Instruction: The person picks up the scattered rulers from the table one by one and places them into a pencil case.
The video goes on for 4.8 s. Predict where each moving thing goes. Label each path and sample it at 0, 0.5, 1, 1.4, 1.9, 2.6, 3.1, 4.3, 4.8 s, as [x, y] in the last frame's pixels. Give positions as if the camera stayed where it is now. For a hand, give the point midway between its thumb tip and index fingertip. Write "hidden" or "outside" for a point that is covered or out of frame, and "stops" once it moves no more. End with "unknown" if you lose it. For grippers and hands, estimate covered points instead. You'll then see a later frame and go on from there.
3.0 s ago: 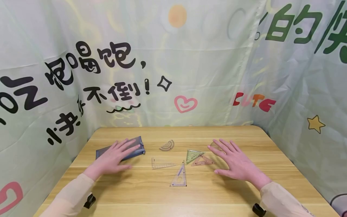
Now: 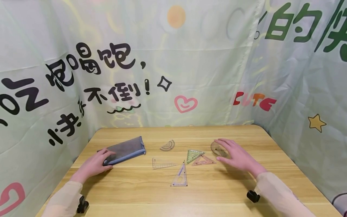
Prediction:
blue mesh pencil case: [123, 151] [123, 151] [123, 151] [123, 151] [125, 151] [126, 154] [127, 156] [127, 164] [125, 166]
left hand: [116, 161] [115, 162] [114, 163] [114, 164] [115, 164] [115, 165] [120, 167] [123, 173] [121, 171]

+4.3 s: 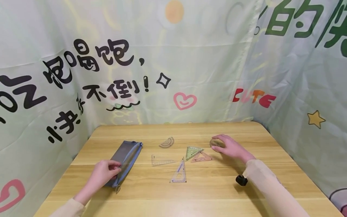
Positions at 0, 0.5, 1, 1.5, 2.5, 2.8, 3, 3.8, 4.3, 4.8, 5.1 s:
blue mesh pencil case: [125, 162] [123, 163] [120, 166] [118, 167] [122, 164] [125, 163] [127, 163] [130, 162] [133, 163] stops
left hand: [123, 170] [120, 168] [115, 171] [113, 171] [118, 167] [121, 167] [122, 166] [126, 164] [129, 164] stops

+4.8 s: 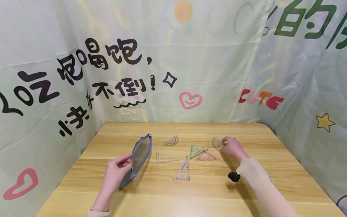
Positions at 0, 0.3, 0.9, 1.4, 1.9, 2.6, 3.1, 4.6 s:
large clear protractor: [218, 143] [218, 144] [219, 144] [217, 142] [215, 141] [208, 139] [201, 138] [176, 138]
right hand: [224, 147] [225, 147] [226, 147] [224, 147] [221, 145] [217, 141] [209, 140] [185, 141]

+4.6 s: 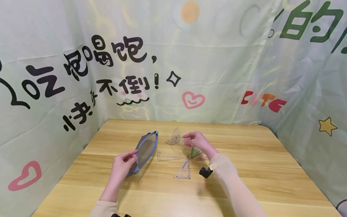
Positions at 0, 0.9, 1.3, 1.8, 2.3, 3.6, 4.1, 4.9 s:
large clear protractor: [178, 137] [171, 138] [169, 140] [167, 142] [161, 145] [152, 147] [148, 152] [148, 153]
right hand: [187, 140] [179, 142] [178, 143] [174, 144] [169, 146] [163, 148] stops

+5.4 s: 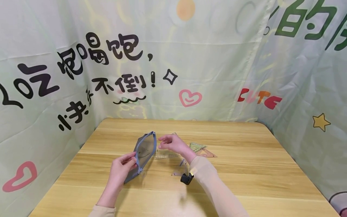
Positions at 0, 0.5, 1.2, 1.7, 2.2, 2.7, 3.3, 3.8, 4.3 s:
right hand: [161, 144] [162, 145] [162, 145] [164, 145] [168, 146] [174, 145] [182, 145] [188, 146] [195, 148]

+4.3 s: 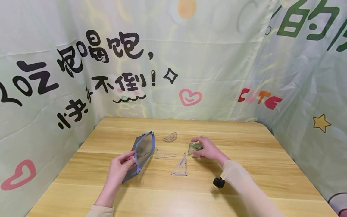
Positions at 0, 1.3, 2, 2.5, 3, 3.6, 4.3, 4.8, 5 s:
right hand: [195, 148] [204, 151] [205, 152] [205, 152] [205, 152] [207, 152] [208, 153] stops

